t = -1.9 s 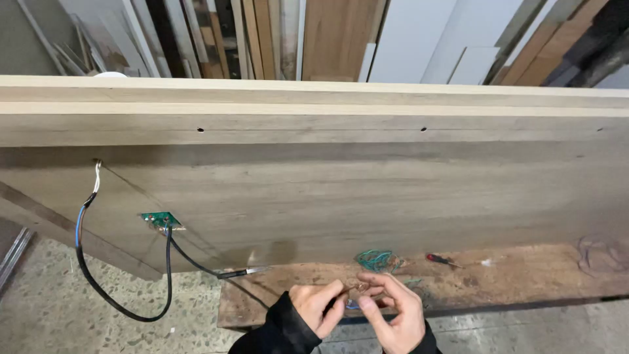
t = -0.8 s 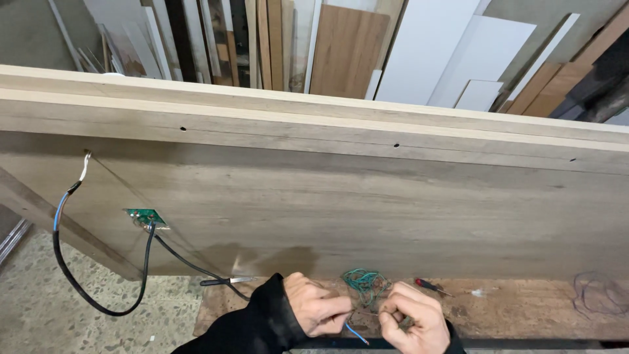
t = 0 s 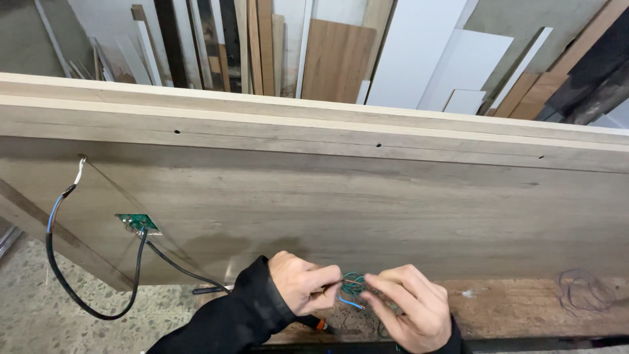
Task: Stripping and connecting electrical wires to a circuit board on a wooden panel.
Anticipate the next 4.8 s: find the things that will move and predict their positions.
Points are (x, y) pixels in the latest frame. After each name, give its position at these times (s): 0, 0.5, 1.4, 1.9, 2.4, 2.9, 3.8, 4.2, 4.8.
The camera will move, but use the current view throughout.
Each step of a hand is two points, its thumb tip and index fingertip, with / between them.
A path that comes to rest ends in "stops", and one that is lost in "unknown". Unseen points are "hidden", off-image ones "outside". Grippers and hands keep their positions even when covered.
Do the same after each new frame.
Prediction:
black cable with stripped blue and brown wires: (216, 284) (211, 280) (216, 279) (220, 278) (213, 279) (216, 277) (223, 272) (223, 272) (232, 277)
left hand: (333, 290)/(327, 285) (324, 277)/(317, 275) (334, 271)/(326, 270) (350, 282)/(342, 280) (330, 266)/(325, 263) (337, 273)/(331, 267) (342, 267)/(337, 263) (349, 281)/(341, 277) (343, 297)/(337, 290)
right hand: (366, 291)/(372, 274) (413, 277)/(416, 274) (361, 292)/(363, 279) (384, 284)/(385, 282) (407, 274)/(408, 263) (389, 274)/(387, 270) (420, 272)/(414, 256) (385, 270)/(384, 273) (455, 298)/(457, 291)

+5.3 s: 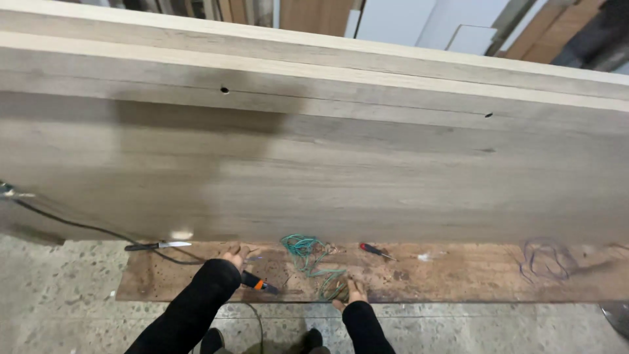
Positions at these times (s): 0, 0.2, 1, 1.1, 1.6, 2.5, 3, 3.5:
bundle of green wire: (303, 248) (315, 249) (371, 295) (376, 300) (485, 322) (469, 260) (522, 254) (523, 250)
left hand: (255, 269)/(254, 249) (285, 281)/(285, 258) (351, 263)/(350, 262) (336, 273)/(347, 265) (351, 285)/(355, 273) (447, 252)/(444, 243) (504, 245)/(499, 241) (503, 247)/(494, 242)
right hand: (338, 299)/(350, 273) (355, 289)/(354, 286) (561, 334)/(561, 322) (575, 326)/(576, 321) outside (624, 269)/(628, 265) (605, 254)/(605, 246) outside

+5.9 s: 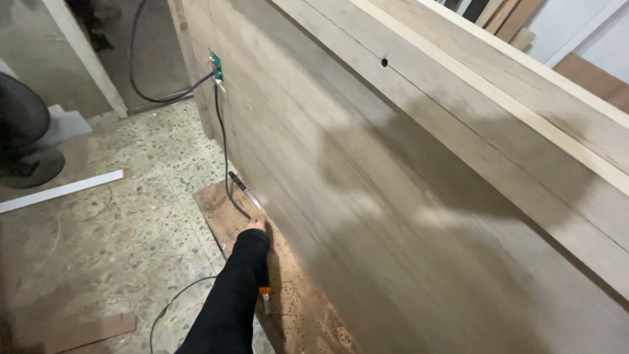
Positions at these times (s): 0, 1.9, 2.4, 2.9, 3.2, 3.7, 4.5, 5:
black cable with stripped blue and brown wires: (225, 157) hidden hidden hidden hidden (239, 190) stops

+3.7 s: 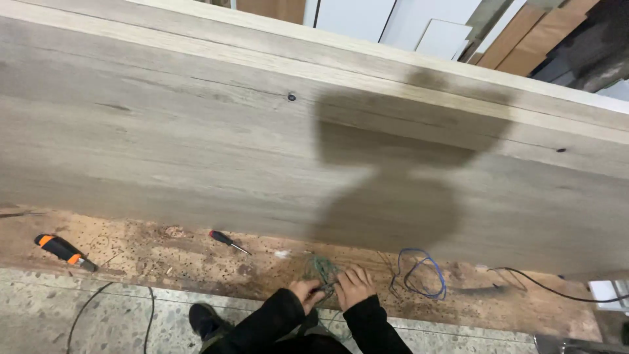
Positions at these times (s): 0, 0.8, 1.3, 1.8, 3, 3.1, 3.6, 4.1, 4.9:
bundle of green wire: (324, 273) (227, 343) (250, 348) (198, 331) outside outside outside (226, 342) (271, 295)
left hand: (321, 294)/(318, 286) (200, 299)/(199, 296) (184, 333)/(155, 322) (102, 265)/(95, 287) outside (285, 339)/(284, 335) (247, 307)/(246, 294) (213, 300)/(211, 288) (171, 274)/(178, 288)
right hand: (338, 285)/(341, 276) (435, 333)/(434, 338) (511, 330)/(517, 333) (517, 350)/(517, 327) outside outside outside outside outside

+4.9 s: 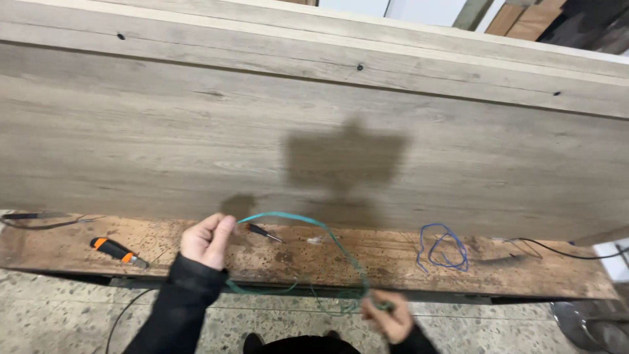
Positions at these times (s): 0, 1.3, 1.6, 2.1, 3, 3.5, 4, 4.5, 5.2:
bundle of green wire: (319, 231) (360, 308) (336, 315) (297, 326) (283, 335) (191, 312) (195, 309) (138, 333) (50, 332)
left hand: (233, 222)/(238, 236) (346, 307)/(348, 301) (319, 301)/(319, 292) (279, 316)/(279, 320) (264, 330)/(251, 323) (261, 323)/(250, 328) (237, 321)/(228, 321) (191, 299)/(194, 301) (13, 305)/(33, 301)
right hand: (368, 305)/(366, 311) (387, 321)/(377, 296) (345, 326)/(337, 339) (306, 343)/(317, 336) (293, 344)/(298, 348) (277, 332)/(275, 332) (280, 316)/(278, 322) (227, 288)/(205, 283) (169, 254)/(153, 253)

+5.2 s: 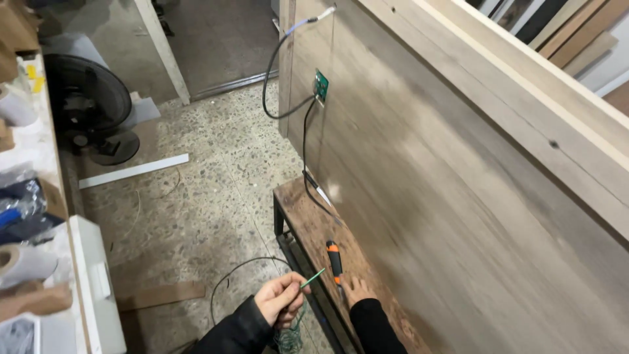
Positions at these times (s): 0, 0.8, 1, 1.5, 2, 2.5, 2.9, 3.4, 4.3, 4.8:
black cable with stripped blue and brown wires: (305, 167) (305, 167) (305, 167) (290, 148) (296, 119) (282, 106) (296, 92) (298, 98) (298, 96) (302, 82)
bundle of green wire: (293, 329) (269, 229) (269, 226) (275, 174) (296, 151) (304, 97) (356, 38) (357, 42) hidden hidden
orange and black utility knife: (335, 264) (327, 227) (321, 204) (327, 191) (315, 160) (330, 134) (394, 55) (406, 40) (412, 25) (417, 69)
left hand: (295, 281)/(303, 290) (265, 223)/(256, 238) (266, 213)/(262, 224) (283, 177)/(273, 175) (296, 161)/(297, 162) (308, 100)/(295, 100) (368, 59)/(337, 52) (373, 53)/(338, 55) (379, 29)/(388, 19) (381, 9)/outside
right hand: (352, 292)/(343, 275) (329, 245)/(331, 230) (330, 219)/(330, 207) (321, 207)/(329, 199) (320, 172)/(322, 169) (329, 143)/(335, 145) (390, 76)/(393, 79) (396, 69)/(402, 72) (405, 52)/(410, 59) (418, 83)/(448, 84)

